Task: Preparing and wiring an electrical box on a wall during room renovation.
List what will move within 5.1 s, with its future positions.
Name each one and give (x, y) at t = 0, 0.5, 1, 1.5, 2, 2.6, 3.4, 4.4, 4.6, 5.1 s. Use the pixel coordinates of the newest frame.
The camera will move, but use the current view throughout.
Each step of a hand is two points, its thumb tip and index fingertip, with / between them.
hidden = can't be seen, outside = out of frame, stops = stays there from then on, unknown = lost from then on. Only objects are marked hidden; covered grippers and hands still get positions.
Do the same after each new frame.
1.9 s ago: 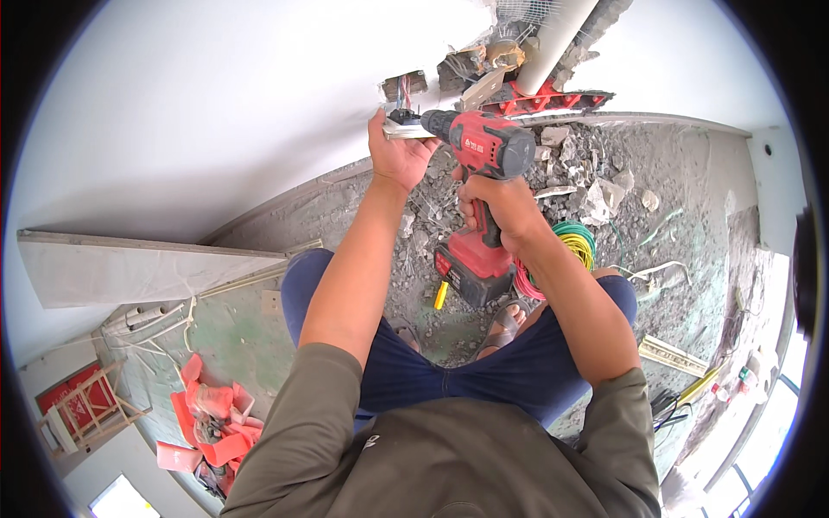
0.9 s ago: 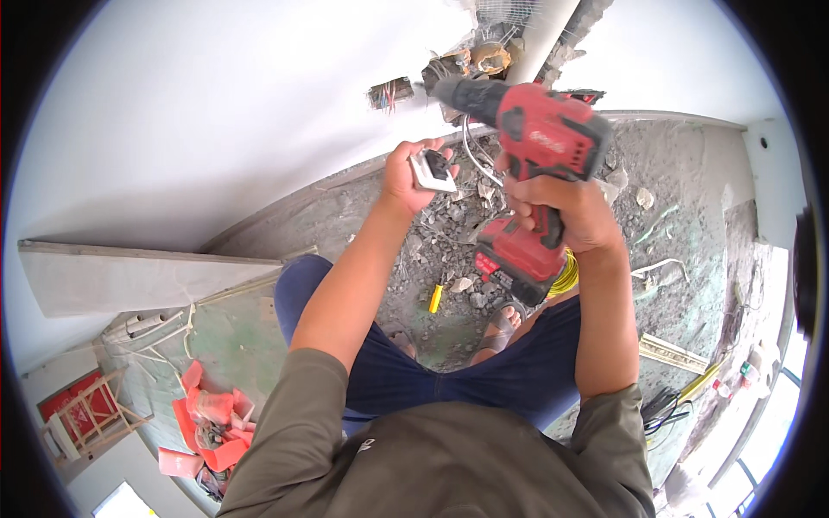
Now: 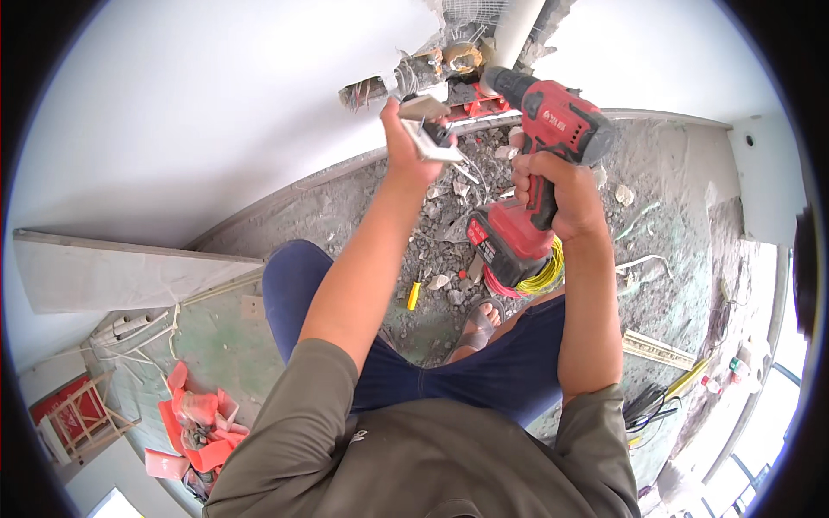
red cordless drill: (539, 179) (508, 190) (492, 181) (495, 174) (496, 173) (488, 172) (498, 175) (523, 167) (511, 193) (508, 234)
square wall socket with black back: (433, 139) (408, 146) (406, 145) (407, 146) (404, 147) (403, 148) (406, 145) (336, 202) (286, 237) (282, 325)
square beige socket plate: (422, 107) (408, 114) (404, 114) (406, 115) (402, 116) (403, 118) (405, 116) (362, 192) (302, 218) (293, 329)
left hand: (391, 96)/(425, 100) (377, 106)/(419, 112) (374, 106)/(415, 117) (373, 107)/(417, 117) (369, 108)/(409, 113) (365, 109)/(411, 121) (366, 108)/(410, 114) (378, 197)/(365, 178) (318, 224)/(303, 201) (297, 314)/(271, 316)
right hand: (529, 157)/(520, 141) (487, 183)/(477, 171) (470, 165)/(457, 157) (475, 159)/(465, 153) (474, 159)/(460, 152) (464, 160)/(455, 154) (475, 162)/(461, 155) (509, 171)/(497, 160) (506, 202)/(493, 185) (509, 235)/(505, 220)

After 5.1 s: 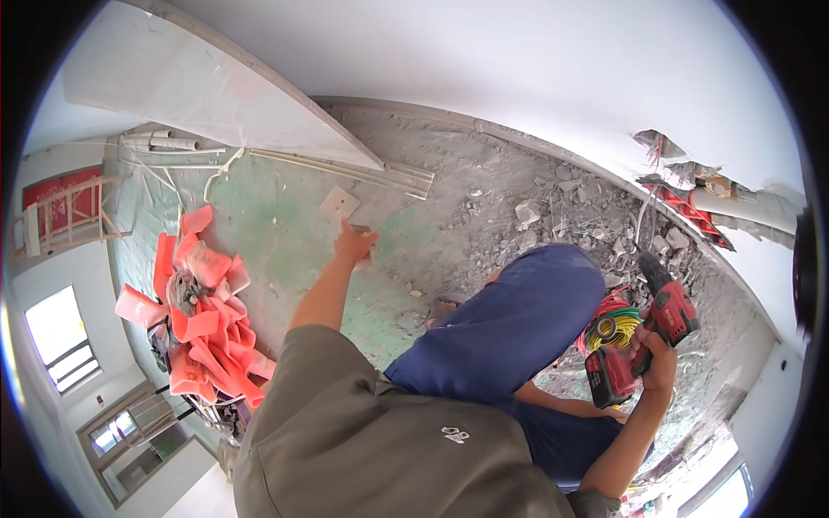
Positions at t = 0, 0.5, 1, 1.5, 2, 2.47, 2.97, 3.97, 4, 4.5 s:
red cordless drill: (648, 334) (634, 341) (607, 345) (587, 337) (567, 237) (499, 204) (433, 175) (534, 198) stops
square wall socket with black back: (359, 240) (354, 197) (316, 170) (311, 171) (353, 183) hidden hidden hidden hidden hidden
square beige socket plate: (365, 249) (367, 195) (365, 195) (365, 195) (365, 195) hidden hidden hidden hidden hidden
short red and blue wire ends: (654, 150) (654, 150) (654, 150) (654, 150) (654, 150) (654, 150) (654, 150) (642, 135) stops
left hand: (376, 233)/(343, 218) (378, 192)/(339, 173) (333, 169)/(314, 164) (326, 171)/(308, 157) (539, 176)/(551, 197) (477, 133)/(482, 151) (434, 139)/(428, 132) (637, 130)/(637, 133) (639, 133)/(642, 133) (642, 143)/(644, 141)
right hand: (644, 332)/(644, 314) (629, 340)/(632, 323) (598, 354)/(603, 333) (576, 348)/(582, 331) (547, 256)/(554, 232) (623, 267)/(620, 250) (661, 225)/(653, 209) (598, 391)/(607, 373) (595, 393)/(604, 374) (590, 402)/(596, 388)

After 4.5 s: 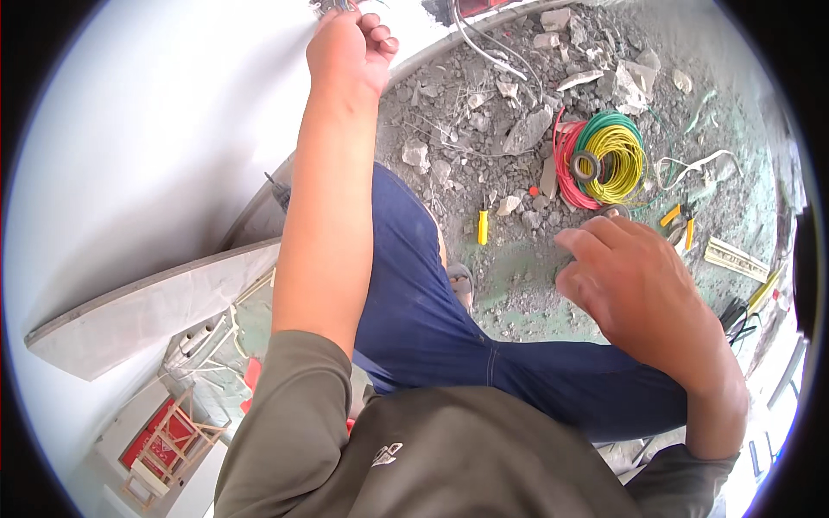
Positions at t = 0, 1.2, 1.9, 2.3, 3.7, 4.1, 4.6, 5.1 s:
short red and blue wire ends: (339, 6) hidden hidden (351, 2) hidden outside outside outside
left hand: (355, 7)/(350, 4) outside outside/(351, 3) outside outside/(358, 2) outside (346, 4)/outside (352, 2)/(373, 1)
right hand: (587, 280)/(578, 255) (565, 271)/(552, 252) (560, 266)/(538, 231) (535, 329)/(533, 315) (552, 290)/(524, 262) (545, 282)/(523, 258) (544, 284)/(520, 246) (546, 280)/(518, 237)

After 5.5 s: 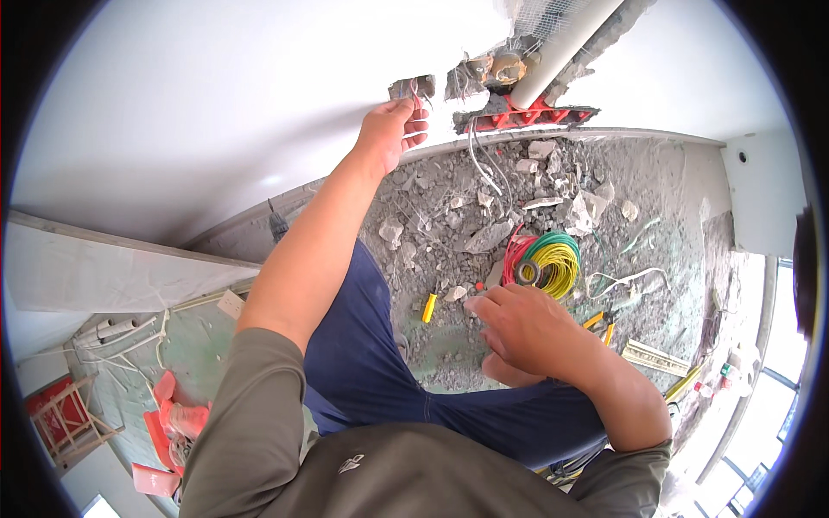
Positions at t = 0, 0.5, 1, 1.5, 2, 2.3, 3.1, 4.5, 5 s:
left hand: (411, 100)/(421, 105) (409, 114)/(418, 118) (407, 106)/(397, 89) (426, 93)/(419, 92) (428, 97)/(426, 100) (407, 92)/(414, 99) (426, 94)/(424, 106) (402, 80)/(419, 92) (400, 92)/(419, 95)
right hand: (493, 338)/(478, 306) (495, 330)/(483, 301) (498, 336)/(484, 301) (499, 341)/(483, 304) (504, 326)/(493, 314) (502, 325)/(491, 312) (502, 326)/(495, 316) (496, 325)/(492, 315) (497, 323)/(488, 312)

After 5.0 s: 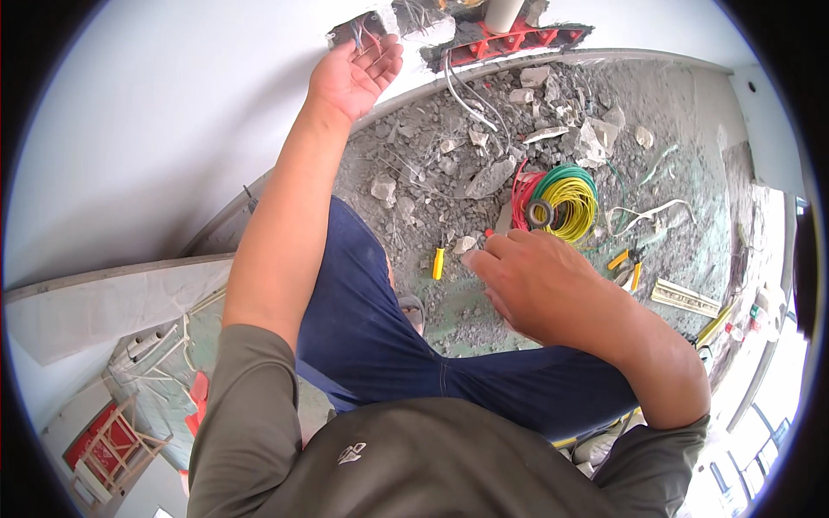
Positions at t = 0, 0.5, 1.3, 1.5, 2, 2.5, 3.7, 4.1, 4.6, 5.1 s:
yellow-handled wire stripper: (630, 263) (630, 263) (630, 263) (630, 263) (630, 263) (630, 263) (630, 263) (624, 258) (583, 152) (439, 111)
left hand: (353, 41)/(376, 40) (356, 47)/(374, 49) (366, 46)/(377, 53) (369, 47)/(382, 53) (353, 56)/(348, 69) (202, 228)/(214, 226) (431, 97)/(459, 90) (441, 118)/(457, 111) (564, 135)/(572, 137) (376, 69)/(380, 61)
right hand: (501, 283)/(490, 272) (502, 281)/(487, 268) (502, 284)/(484, 254) (505, 282)/(486, 253) (498, 241)/(503, 238) (495, 279)/(498, 282) (650, 252)/(651, 259) (633, 271)/(632, 274) (630, 168)/(617, 150) (426, 149)/(425, 97)

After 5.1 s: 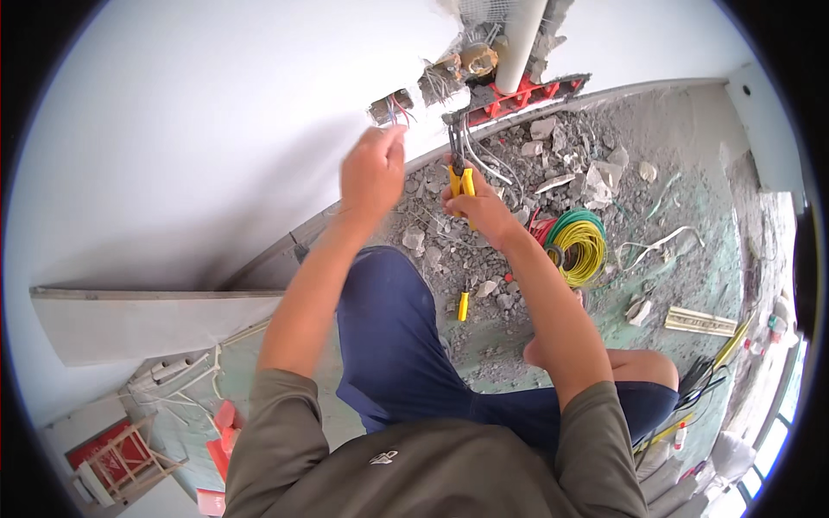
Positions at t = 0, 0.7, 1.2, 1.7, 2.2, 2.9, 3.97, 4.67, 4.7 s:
yellow-handled wire stripper: (460, 171) (443, 187) (457, 149) (437, 131) (436, 132) (435, 128) (477, 152) (446, 159) (447, 159)
short red and blue wire ends: (396, 111) (406, 111) (418, 103) (420, 108) (423, 110) (431, 114) (410, 118) (401, 118) (403, 118)
left hand: (408, 138)/(410, 131) (416, 127)/(412, 121) (431, 111)/(427, 112) (429, 107)/(433, 113) (429, 109)/(432, 120) (436, 111)/(430, 120) (407, 129)/(406, 111) (390, 119)/(390, 106) (388, 120)/(389, 107)
right hand: (450, 205)/(448, 159) (434, 204)/(431, 175) (448, 171)/(465, 141) (436, 147)/(457, 112) (432, 143)/(458, 109) (435, 144)/(455, 111) (458, 154)/(468, 143) (432, 171)/(453, 147) (432, 171)/(453, 147)

